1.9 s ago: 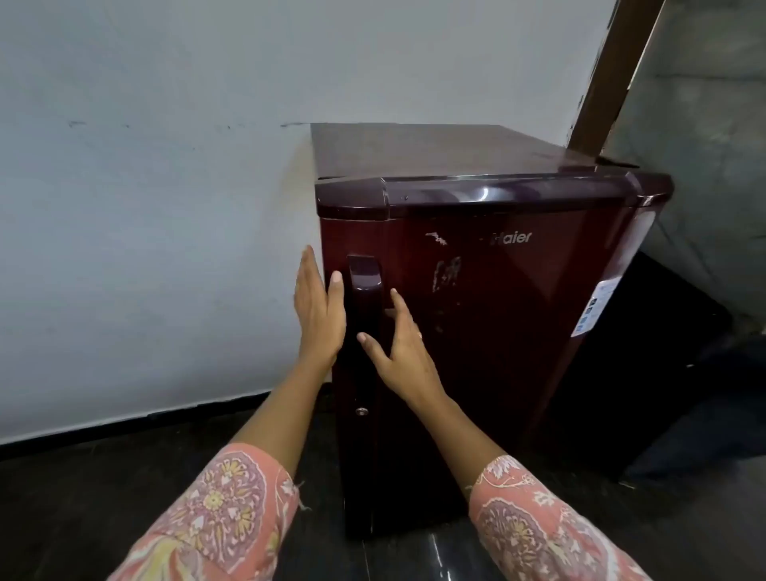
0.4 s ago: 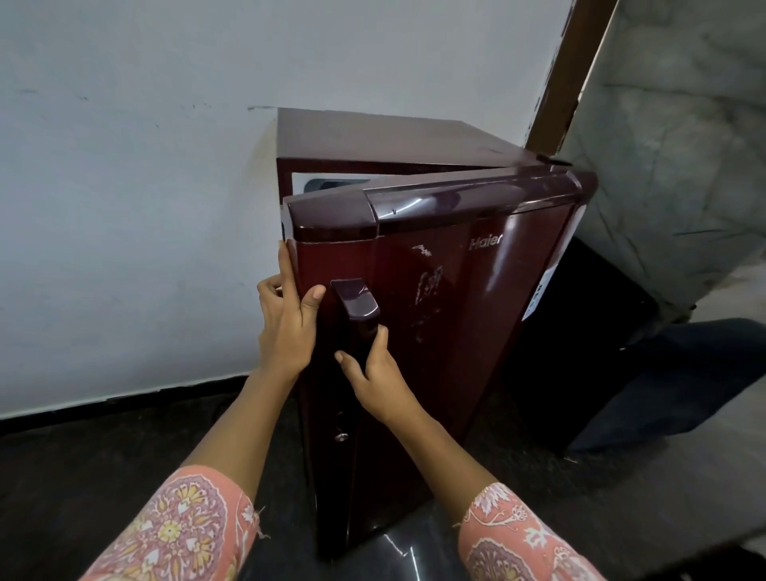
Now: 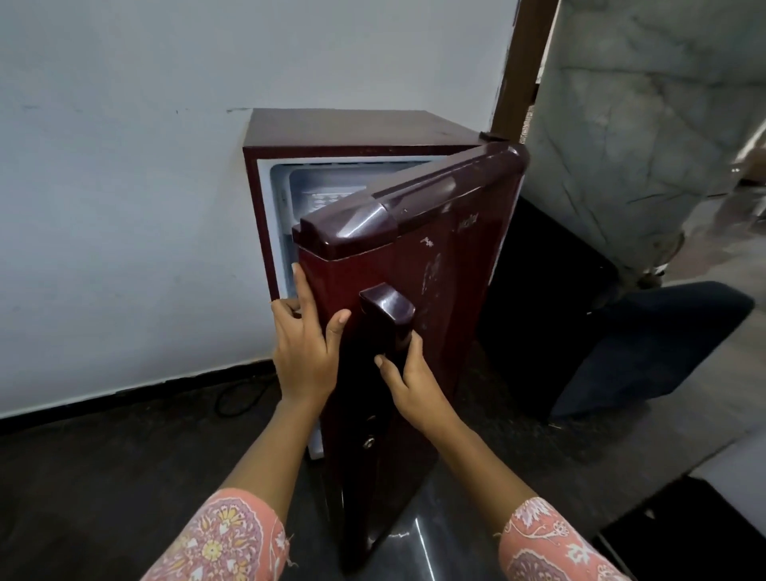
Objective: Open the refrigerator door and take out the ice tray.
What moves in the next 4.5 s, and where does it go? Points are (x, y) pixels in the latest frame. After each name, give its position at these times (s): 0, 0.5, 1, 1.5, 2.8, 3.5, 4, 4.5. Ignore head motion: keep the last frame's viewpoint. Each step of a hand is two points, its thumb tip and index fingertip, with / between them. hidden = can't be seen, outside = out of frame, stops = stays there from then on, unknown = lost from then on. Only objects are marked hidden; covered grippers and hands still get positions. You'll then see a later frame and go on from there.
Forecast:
maroon refrigerator door: (405, 329) (494, 367) (574, 376) (586, 371) (578, 351) stops
left hand: (351, 308)/(296, 266) (548, 408)/(489, 341) (625, 425)/(620, 366) (652, 431)/(642, 364) (460, 417)/(438, 378) (358, 344)/(341, 325) (344, 301)/(327, 278) (342, 225)/(319, 201)
right hand: (381, 357)/(393, 326) (572, 407)/(575, 369) (712, 458)/(756, 413) (718, 435)/outside (488, 434)/(505, 392) (374, 345)/(394, 322) (360, 298)/(373, 277) (366, 223)/(382, 205)

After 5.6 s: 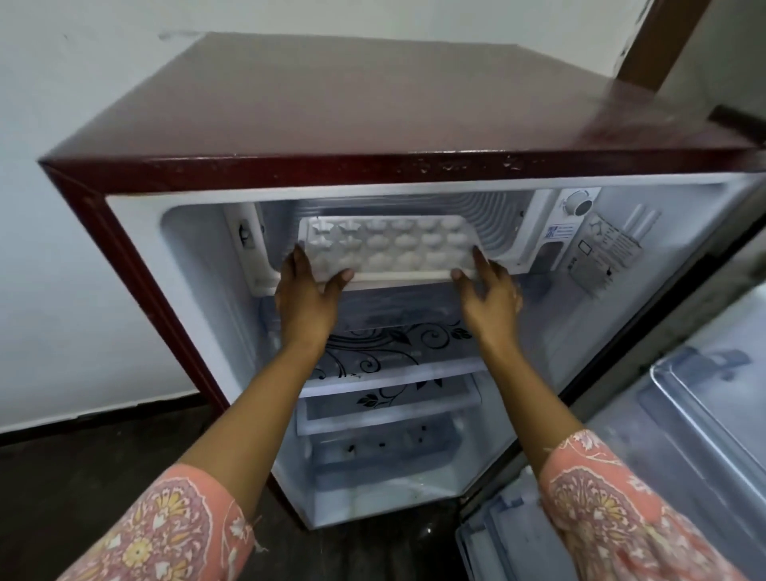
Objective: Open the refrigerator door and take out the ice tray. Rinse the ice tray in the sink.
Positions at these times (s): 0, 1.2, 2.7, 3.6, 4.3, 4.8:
white ice cube tray: (389, 248) outside hidden hidden hidden hidden
left hand: (347, 268)/(294, 240) outside unknown
right hand: (458, 269)/(478, 246) outside unknown

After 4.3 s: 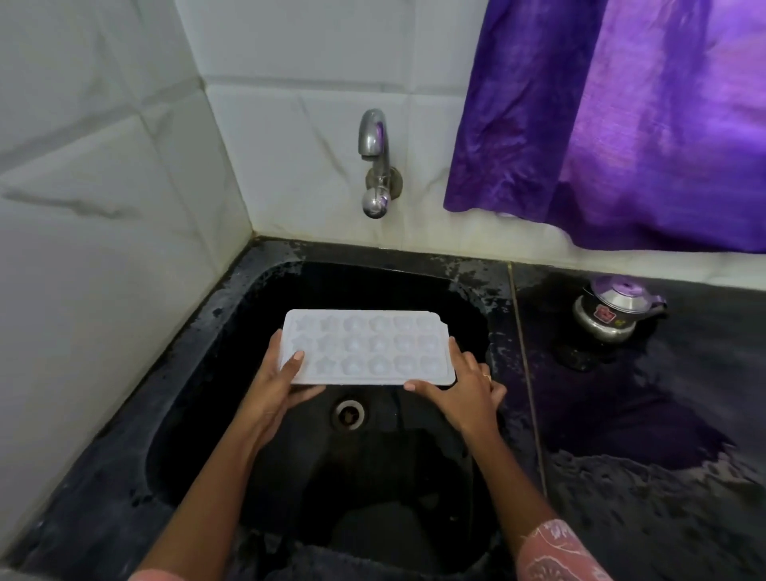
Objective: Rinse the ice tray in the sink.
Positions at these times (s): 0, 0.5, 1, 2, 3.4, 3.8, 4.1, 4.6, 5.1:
white ice cube tray: (366, 347) (361, 327) (363, 313) (364, 310) (426, 288) (383, 279) (337, 284) (339, 295) (418, 301)
left hand: (305, 350)/(301, 324) (291, 326)/(297, 304) (302, 313)/(303, 295) (300, 310)/(301, 294) (363, 291)/(369, 281) (322, 283)/(327, 273) (274, 288)/(277, 281) (277, 298)/(282, 291) (361, 298)/(363, 288)
right hand: (407, 374)/(448, 328) (409, 277)/(432, 253) (365, 216)/(368, 178) (379, 213)/(369, 196) (487, 287)/(492, 271) (441, 275)/(448, 260) (394, 280)/(407, 264) (400, 294)/(410, 278) (483, 307)/(485, 291)

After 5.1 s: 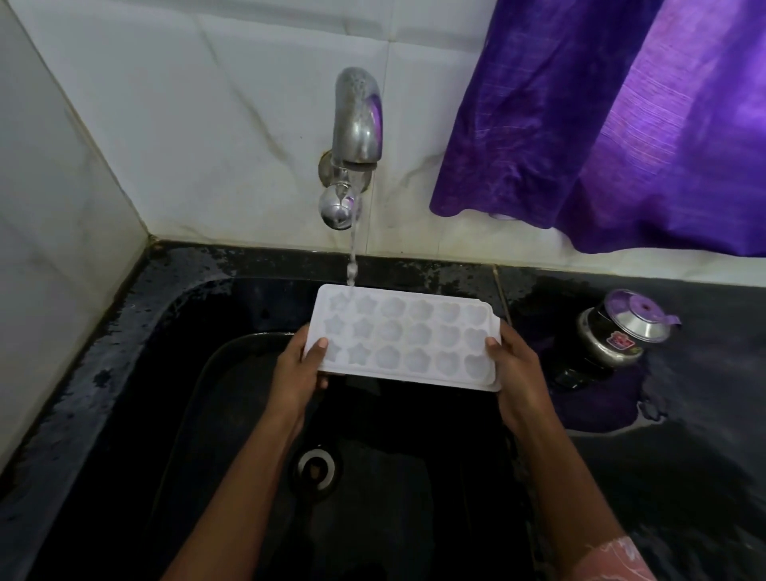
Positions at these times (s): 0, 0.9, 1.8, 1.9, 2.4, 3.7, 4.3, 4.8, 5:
white ice cube tray: (403, 337) (318, 331) (340, 344) (344, 338) (365, 326) (312, 320) (293, 361) (313, 360) (335, 357)
left hand: (327, 339)/(328, 321) (237, 345)/(238, 328) (262, 317)/(282, 320) (257, 322)/(279, 321) (284, 330)/(300, 328) (220, 339)/(244, 330) (192, 372)/(216, 361) (220, 367)/(237, 335) (245, 360)/(259, 332)
right hand: (487, 340)/(484, 316) (295, 334)/(331, 290) (367, 311)/(359, 304) (367, 298)/(361, 290) (286, 315)/(309, 276) (396, 257)/(395, 258) (386, 320)/(377, 302) (408, 365)/(400, 324) (429, 365)/(420, 323)

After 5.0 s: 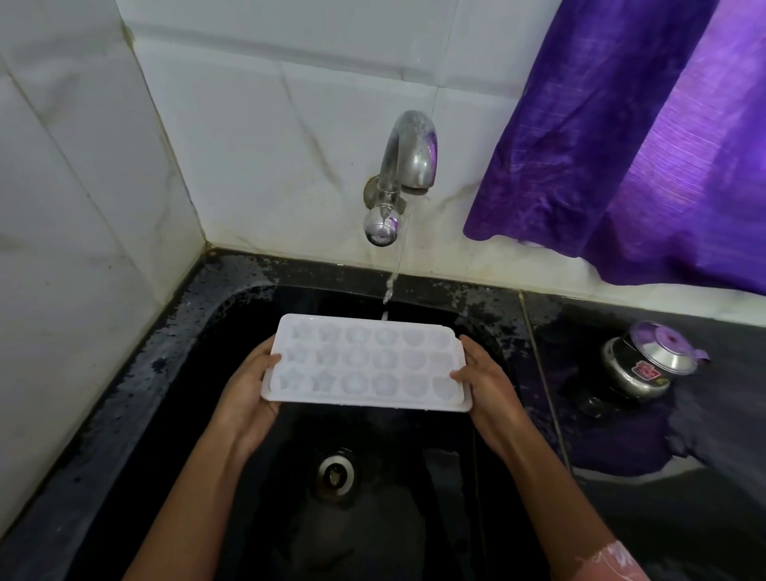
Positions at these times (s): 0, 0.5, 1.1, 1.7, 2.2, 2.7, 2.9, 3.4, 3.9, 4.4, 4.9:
white ice cube tray: (367, 362) (422, 355) (453, 338) (431, 316) (383, 308) (334, 307) (320, 307) (330, 324) (387, 329) (429, 343) (347, 354)
left hand: (287, 357)/(302, 332) (340, 347)/(351, 326) (374, 325)/(383, 304) (350, 305)/(358, 288) (301, 298)/(308, 285) (248, 301)/(259, 293) (231, 303)/(246, 296) (242, 319)/(257, 306) (300, 318)/(309, 303) (340, 334)/(351, 321) (259, 351)/(275, 333)
right hand: (454, 376)/(447, 338) (501, 376)/(494, 339) (532, 360)/(527, 325) (506, 336)/(508, 306) (460, 325)/(460, 297) (414, 321)/(409, 294) (401, 320)/(392, 292) (414, 340)/(422, 301) (467, 350)/(471, 316) (506, 366)/(509, 332) (430, 367)/(434, 331)

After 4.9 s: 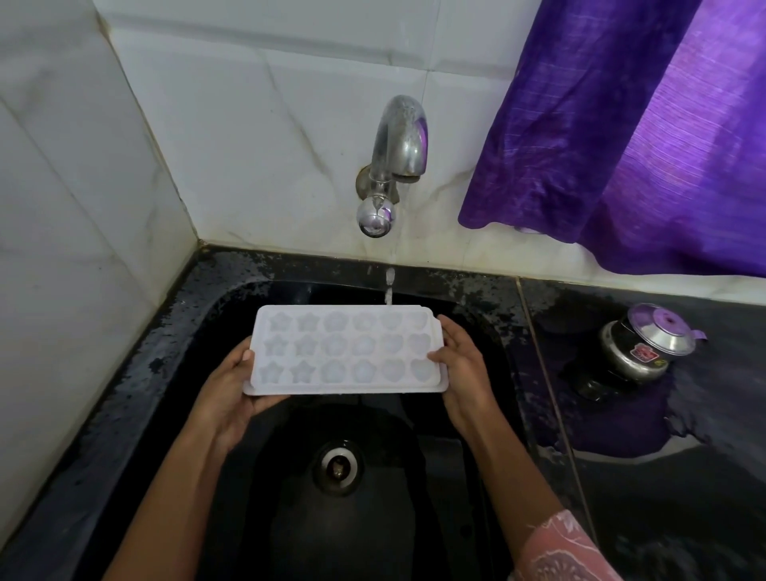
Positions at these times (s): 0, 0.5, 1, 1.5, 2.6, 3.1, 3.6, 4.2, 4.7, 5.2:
white ice cube tray: (346, 349) (313, 339) (323, 339) (344, 346) (349, 361) (353, 361) (353, 358) (354, 359) (361, 359) (355, 354)
left hand: (257, 348)/(272, 330) (221, 335)/(236, 320) (229, 332)/(247, 318) (250, 335)/(266, 319) (247, 349)/(258, 328) (259, 351)/(265, 325) (261, 348)/(260, 320) (262, 351)/(262, 322) (271, 351)/(270, 324) (263, 347)/(262, 320)
right hand: (430, 358)/(433, 322) (398, 346)/(401, 310) (384, 237)/(377, 177) (365, 224)/(360, 196) (422, 348)/(422, 328) (420, 346)/(421, 333) (421, 341)/(427, 329) (424, 341)/(428, 341) (407, 344)/(406, 324) (406, 333)/(405, 324)

